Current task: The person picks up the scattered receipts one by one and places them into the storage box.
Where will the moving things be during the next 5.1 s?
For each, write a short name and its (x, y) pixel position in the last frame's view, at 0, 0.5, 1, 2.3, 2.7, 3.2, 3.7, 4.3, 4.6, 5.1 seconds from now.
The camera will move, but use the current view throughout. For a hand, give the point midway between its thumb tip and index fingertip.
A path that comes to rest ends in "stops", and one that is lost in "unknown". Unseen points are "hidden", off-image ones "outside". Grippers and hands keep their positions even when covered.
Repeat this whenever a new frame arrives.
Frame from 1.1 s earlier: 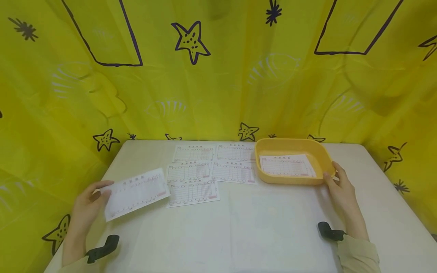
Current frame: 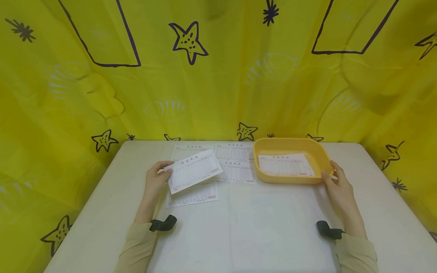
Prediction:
white printed receipt: (195, 171) (212, 165) (233, 159) (291, 159) (294, 162) (294, 165) (295, 166) (291, 166) stops
left hand: (174, 167) (193, 161) (215, 153) (275, 147) (280, 151) (282, 155) (282, 155) (274, 155) (264, 155) (242, 158)

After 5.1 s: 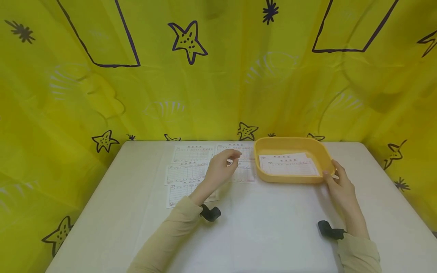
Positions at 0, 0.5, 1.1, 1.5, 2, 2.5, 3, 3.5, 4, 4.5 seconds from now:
left hand: (242, 158) (211, 155) (181, 157) (172, 162) (172, 167) (173, 169) (174, 168) (175, 168) (172, 167) (168, 164)

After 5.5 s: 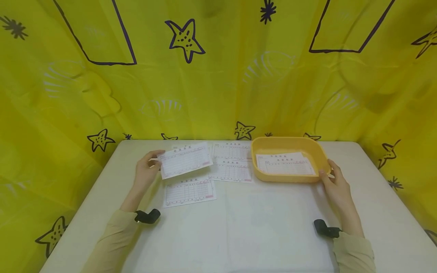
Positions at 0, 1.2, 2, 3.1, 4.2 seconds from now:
white printed receipt: (186, 160) (242, 156) (268, 151) (276, 154) (278, 162)
left hand: (164, 158) (222, 150) (251, 143) (266, 144) (240, 156)

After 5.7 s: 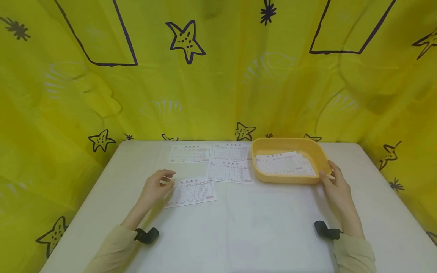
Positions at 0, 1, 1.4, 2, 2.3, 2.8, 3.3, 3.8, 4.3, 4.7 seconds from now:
white printed receipt: (190, 193) (190, 193) (190, 193) (188, 192) (183, 192) (178, 189) (187, 182) (209, 175) (231, 168) (247, 163)
left hand: (177, 179) (172, 186) (173, 186) (169, 185) (164, 180) (158, 178) (166, 175) (187, 169) (209, 162) (225, 157)

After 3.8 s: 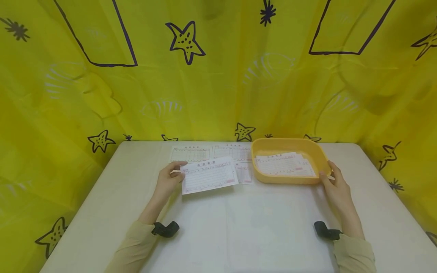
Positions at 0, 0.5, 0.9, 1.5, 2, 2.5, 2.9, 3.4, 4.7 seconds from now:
white printed receipt: (209, 175) (231, 168) (246, 163) (271, 158) (282, 159) (292, 162) (291, 165) (288, 167) (288, 167)
left hand: (187, 170) (209, 162) (225, 157) (250, 151) (263, 150) (277, 153) (281, 157) (277, 154) (227, 153)

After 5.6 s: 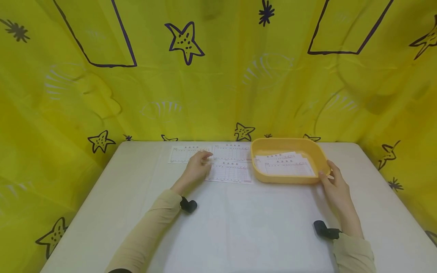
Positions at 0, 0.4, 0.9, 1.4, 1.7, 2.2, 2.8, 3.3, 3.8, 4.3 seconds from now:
white printed receipt: (229, 172) (229, 172) (229, 171) (229, 172) (229, 172) (229, 171) (225, 171) (221, 169) (217, 164) (216, 157)
left hand: (214, 161) (215, 165) (217, 165) (217, 165) (217, 165) (215, 165) (212, 163) (205, 161) (197, 157) (196, 153)

